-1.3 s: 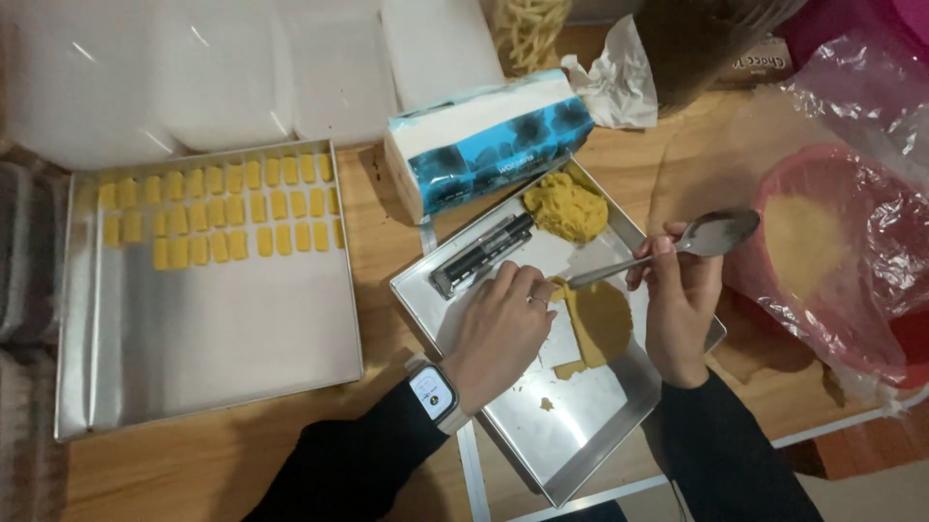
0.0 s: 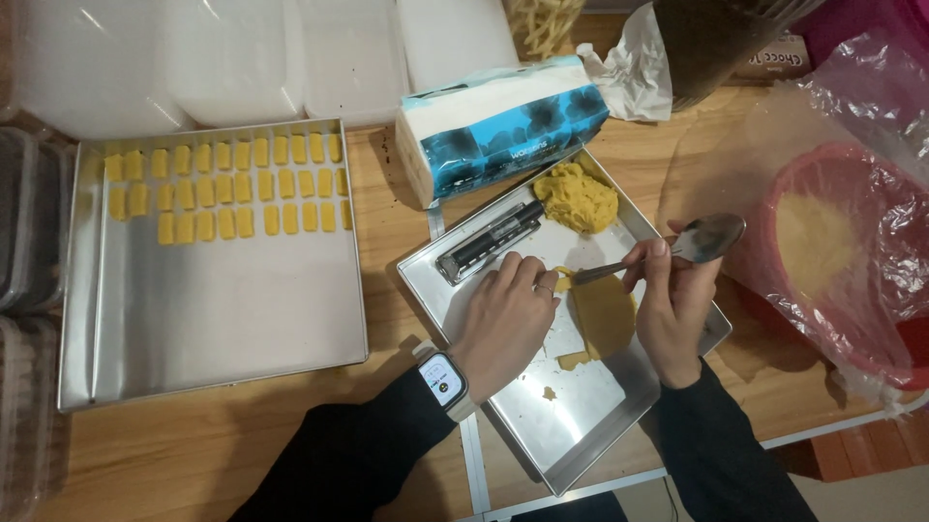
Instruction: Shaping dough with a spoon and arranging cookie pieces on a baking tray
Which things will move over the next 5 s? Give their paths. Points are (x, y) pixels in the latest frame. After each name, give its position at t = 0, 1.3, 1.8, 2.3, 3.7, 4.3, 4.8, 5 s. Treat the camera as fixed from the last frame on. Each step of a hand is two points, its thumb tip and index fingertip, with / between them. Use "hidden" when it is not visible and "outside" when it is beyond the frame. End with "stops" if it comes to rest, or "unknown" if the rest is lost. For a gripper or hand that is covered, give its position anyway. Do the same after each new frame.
metal spoon: (660, 254) (642, 259) (654, 253) (651, 251) (649, 249) stops
right hand: (665, 246)/(673, 223) (638, 255)/(645, 232) (654, 242)/(656, 230) (658, 236)/(659, 230) (655, 232)/(658, 229) (651, 232)/(650, 230) stops

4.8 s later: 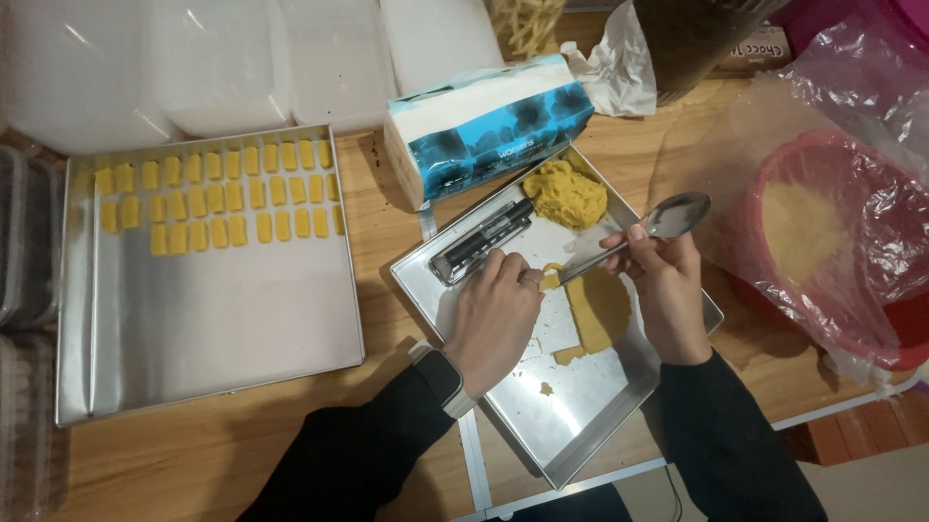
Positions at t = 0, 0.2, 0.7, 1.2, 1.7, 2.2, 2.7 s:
left hand: (539, 298)/(535, 283) (541, 296)/(536, 281) (542, 295)/(538, 281) (539, 295)/(534, 283) (537, 295)/(533, 281) (537, 297)/(537, 279) (551, 296)/(544, 255)
right hand: (636, 225)/(637, 224) (636, 228)/(633, 227) (630, 229)/(630, 228) (626, 231)/(626, 227) (628, 229)/(622, 228) (630, 231)/(617, 235) (637, 228)/(625, 232)

